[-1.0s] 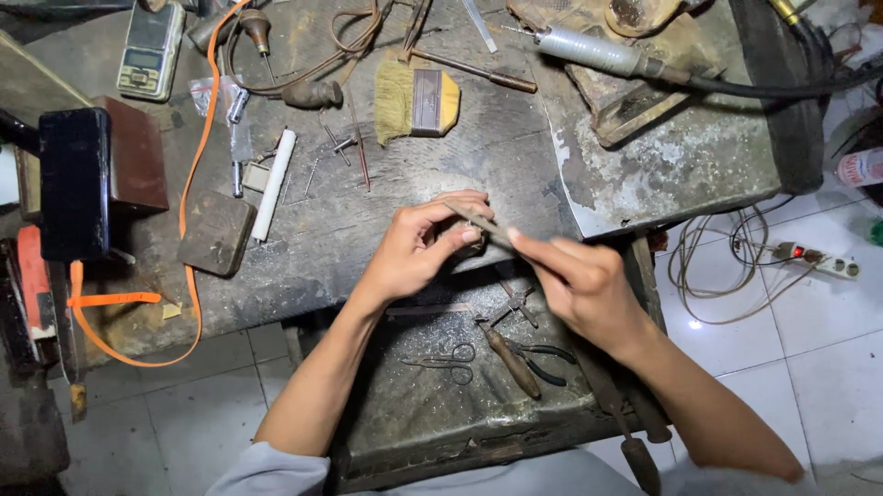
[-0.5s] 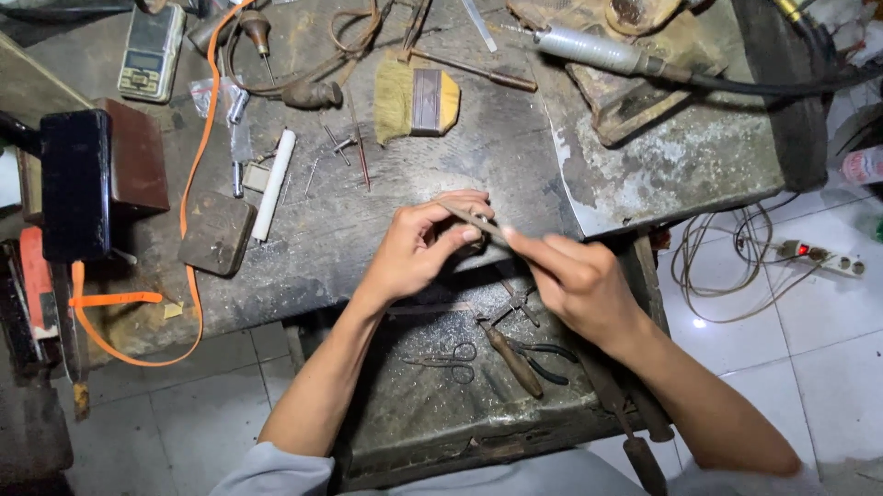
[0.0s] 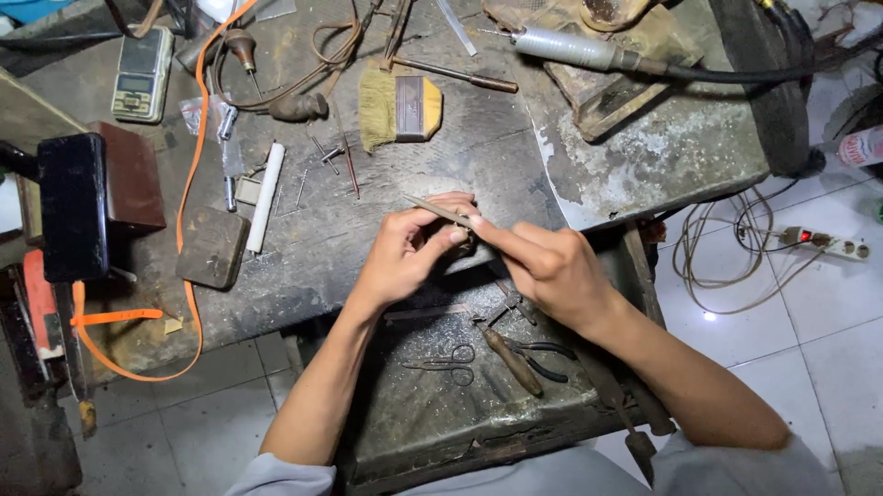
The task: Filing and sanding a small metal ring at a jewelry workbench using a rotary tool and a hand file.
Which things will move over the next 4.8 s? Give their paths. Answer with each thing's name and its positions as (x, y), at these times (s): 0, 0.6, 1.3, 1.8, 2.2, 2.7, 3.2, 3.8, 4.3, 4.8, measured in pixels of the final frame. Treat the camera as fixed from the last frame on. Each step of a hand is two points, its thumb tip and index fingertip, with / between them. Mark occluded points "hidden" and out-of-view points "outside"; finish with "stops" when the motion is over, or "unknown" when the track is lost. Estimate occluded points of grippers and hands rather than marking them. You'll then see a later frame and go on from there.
metal hand file: (458, 219) (467, 214) (481, 221) (471, 216) (472, 218) (533, 277) (474, 278) (482, 258) stops
left hand: (464, 236)/(472, 220) (463, 235)/(472, 217) (464, 236)/(472, 218) (464, 236)/(472, 212) (463, 236)/(471, 215) (476, 249)/(455, 231) (476, 250)/(450, 239) (472, 244)/(455, 238) stops
right hand: (508, 242)/(475, 228) (514, 241)/(486, 230) (522, 246)/(492, 236) (509, 240)/(483, 232) (510, 242)/(489, 238) (553, 320)/(551, 294) (500, 314)/(478, 287) (508, 290)/(490, 268) (514, 288)/(492, 264) (519, 292)/(494, 264)

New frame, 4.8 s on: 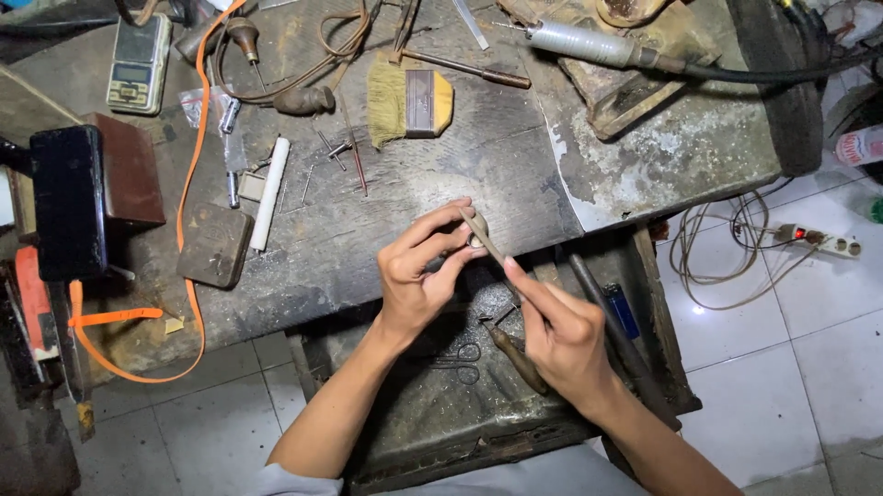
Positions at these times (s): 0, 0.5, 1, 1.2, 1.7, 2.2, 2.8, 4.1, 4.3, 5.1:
metal hand file: (498, 256) (488, 240) (489, 239) (494, 251) (486, 239) (497, 261) (487, 244) (487, 240) (497, 253) (515, 251)
right hand: (530, 293)/(506, 264) (517, 276)/(493, 254) (518, 279)/(492, 252) (524, 285)/(498, 259) (517, 274)/(490, 250) (528, 298)/(502, 271) (516, 277)/(490, 255) (519, 275)/(497, 254) (532, 298)/(508, 273) (536, 284)/(525, 253)

